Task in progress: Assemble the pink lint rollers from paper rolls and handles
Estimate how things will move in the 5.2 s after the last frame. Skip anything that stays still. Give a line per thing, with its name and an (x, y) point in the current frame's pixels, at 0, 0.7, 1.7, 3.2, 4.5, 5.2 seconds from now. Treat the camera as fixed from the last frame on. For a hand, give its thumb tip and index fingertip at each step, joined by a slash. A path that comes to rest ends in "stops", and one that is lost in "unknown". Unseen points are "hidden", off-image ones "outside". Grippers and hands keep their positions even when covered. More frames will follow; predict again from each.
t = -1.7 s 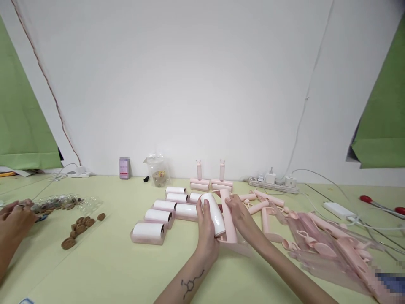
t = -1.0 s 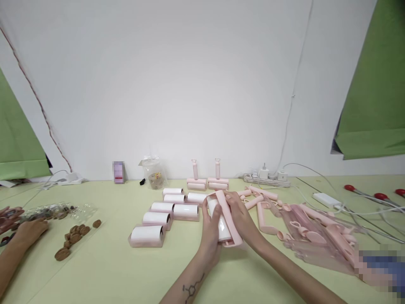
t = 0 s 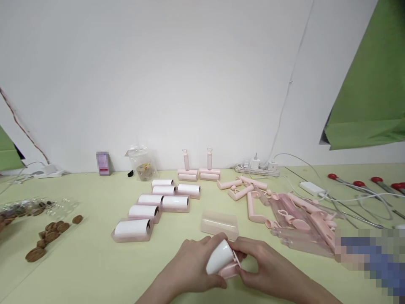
white paper roll: (219, 258) (220, 260) (221, 265) (222, 237) (225, 240) (226, 241)
pink roller frame: (230, 269) (231, 272) (235, 265) (223, 224) (225, 228) (225, 229)
translucent roller cover: (220, 224) (220, 224) (220, 224) (221, 243) (224, 246) (225, 247)
translucent handle tube: hidden hidden hidden hidden (278, 217) (224, 219)
left hand: (226, 291)/(228, 242) (225, 292)/(231, 250) (220, 290)/(232, 242) (213, 243)/(206, 207) (215, 248)/(211, 222) (215, 250)/(212, 221)
right hand: (245, 268)/(231, 264) (243, 273)/(236, 272) (244, 276)/(235, 259) (241, 209)/(234, 201) (273, 211)/(274, 210) (229, 222)/(225, 225)

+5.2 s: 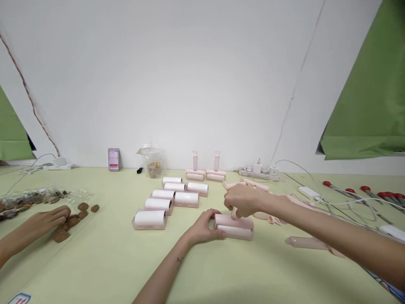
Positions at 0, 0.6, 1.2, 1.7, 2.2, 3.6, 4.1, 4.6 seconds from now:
pink roller frame: (234, 222) (234, 221) (242, 221) (244, 221) (244, 221) (244, 226) (217, 223) (206, 197)
pink handle cap with loop: hidden (267, 175) (255, 180) (254, 181) (235, 190) (239, 194) (239, 197) (239, 199)
left hand: (226, 238)/(222, 215) (227, 230)/(212, 194) (252, 196)/(244, 199) (245, 193)/(244, 202) (226, 183)/(242, 201) (228, 194)/(246, 206) (237, 209)/(240, 208) (254, 216)/(243, 211)
right hand: (240, 214)/(235, 216) (263, 187)/(260, 190) (264, 179)/(256, 178) (250, 179)/(252, 178) (238, 195)/(234, 193) (225, 188)/(217, 203) unknown

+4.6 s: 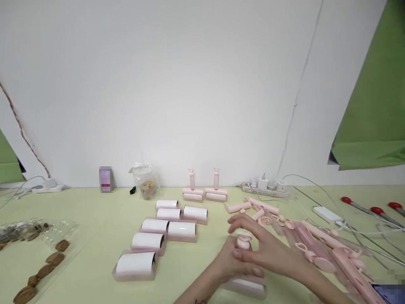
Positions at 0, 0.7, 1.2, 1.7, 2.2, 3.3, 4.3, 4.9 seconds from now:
white paper roll: (246, 286) (193, 202) stops
pink roller frame: (206, 227) (194, 194) (194, 199) stops
translucent roller cover: (246, 292) (193, 205) stops
translucent handle tube: (244, 258) (193, 184) stops
pink handle cap with loop: (244, 241) (194, 174) stops
white paper roll: (182, 228) (182, 228) (177, 230) (233, 246) (244, 244) (213, 261) (237, 286) (232, 282)
translucent roller cover: (182, 237) (182, 237) (176, 240) (230, 254) (230, 243) (242, 278) stops
pink roll end plugs: hidden hidden hidden hidden hidden (247, 299) (234, 271) (222, 269)
left hand: (267, 276)/(251, 261) (11, 251)/(42, 234) (40, 249)/(69, 244) (232, 223)/(216, 218) (237, 218)/(225, 215) (214, 259)/(214, 238) (247, 297)/(230, 259) (235, 287)/(222, 261)
right hand: (235, 250)/(231, 239) (190, 175)/(191, 173) (178, 240)/(173, 221) (233, 232)/(221, 233) (242, 231)/(230, 235) (242, 266)/(227, 264) (253, 298)/(232, 284) (252, 272)/(236, 263)

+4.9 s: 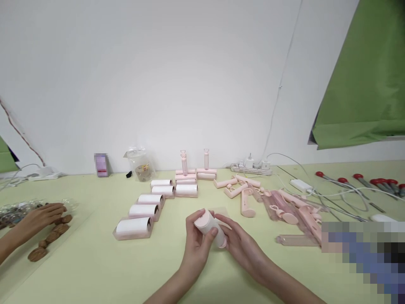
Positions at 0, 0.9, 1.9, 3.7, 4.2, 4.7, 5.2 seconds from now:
white paper roll: (211, 230) (227, 236) (203, 213) hidden (209, 250) (207, 232) (221, 216)
translucent roller cover: (219, 214) (219, 214) (219, 214) (219, 214) (219, 214) (219, 214) (221, 231)
pink roll end plugs: (203, 220) (227, 244) (198, 196) hidden hidden hidden hidden
pink roller frame: (246, 203) (246, 203) hidden hidden (223, 248) (219, 229) (222, 204)
left hand: (212, 230)/(204, 214) (225, 254)/(211, 211) (199, 195)/(196, 195) unknown
right hand: (227, 219)/(215, 216) (223, 241)/(226, 202) unknown

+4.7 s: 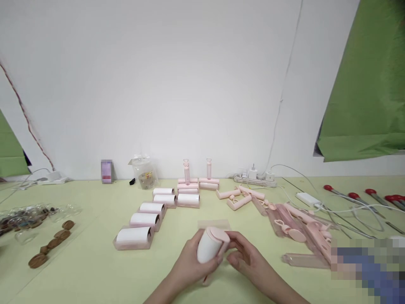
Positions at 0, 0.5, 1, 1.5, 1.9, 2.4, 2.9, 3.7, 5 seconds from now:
white paper roll: (208, 247) (223, 229) (221, 256) (228, 256) (229, 257) (229, 256) (229, 257) (229, 258) (236, 267)
translucent roller cover: (214, 225) (223, 247) (223, 264) (224, 267) (222, 264) (221, 272) (219, 276) (224, 283) (212, 280)
pink roller frame: (221, 244) (224, 216) (220, 245) (227, 246) (227, 245) (227, 246) (227, 247) (227, 248) (236, 256)
translucent handle tube: hidden hidden hidden hidden (263, 208) (246, 202) (239, 212) (228, 227) (231, 232)
pink handle cap with loop: hidden hidden hidden (240, 191) (256, 197) (263, 204) (257, 201) (244, 195) (231, 213)
left hand: (222, 259)/(220, 240) (213, 250)/(207, 225) (218, 269)/(213, 239) (217, 270)/(213, 241) (217, 269)/(214, 241) (218, 268)/(214, 241) (218, 268)/(214, 240) (217, 275)/(210, 239) (216, 205)/(235, 231)
right hand: (227, 257)/(219, 241) (231, 221)/(226, 212) (223, 250)/(222, 247) (232, 194)/(233, 191) (251, 197)/(253, 196) (254, 207)/(258, 210) unknown

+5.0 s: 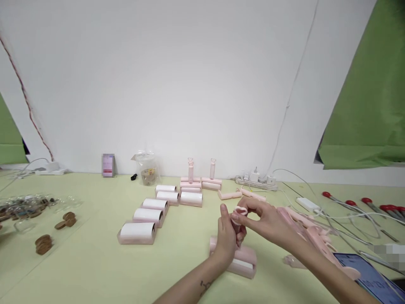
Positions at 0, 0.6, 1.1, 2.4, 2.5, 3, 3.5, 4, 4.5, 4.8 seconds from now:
white paper roll: (240, 265) (240, 266) (244, 268) (212, 187) (212, 188) (211, 187) (213, 190) stops
translucent roller cover: (240, 272) (239, 273) (244, 274) (212, 191) (212, 191) (211, 190) (213, 193) stops
pink roller frame: (242, 254) (241, 255) (245, 257) (213, 182) (212, 182) (212, 181) (213, 185) stops
translucent handle tube: (237, 231) (233, 233) hidden (212, 173) stops
pink handle cap with loop: (240, 212) (236, 210) (239, 210) (213, 164) stops
white paper roll: (137, 231) (137, 231) (137, 231) hidden hidden hidden hidden (143, 240) (250, 236) (250, 236)
translucent roller cover: (136, 240) (136, 240) (136, 240) hidden hidden hidden hidden (146, 251) (239, 237) (222, 210)
left hand: (223, 204)/(241, 230) (217, 205)/(242, 224) (235, 208)/(236, 222) (106, 174)/(125, 168) (105, 174)/(123, 170) (103, 174)/(119, 174) (149, 190)/(149, 184) (144, 244)/(127, 237) (253, 214)/(239, 215) (221, 194)/(214, 194)
right hand: (234, 214)/(243, 221) (223, 210)/(226, 212) (221, 213)/(211, 217) (208, 166)/(207, 163) (207, 166)/(206, 163) (208, 165)/(207, 163) (215, 173)/(218, 166) (233, 258)/(227, 253) (254, 218)/(236, 222) (253, 220)/(241, 220)

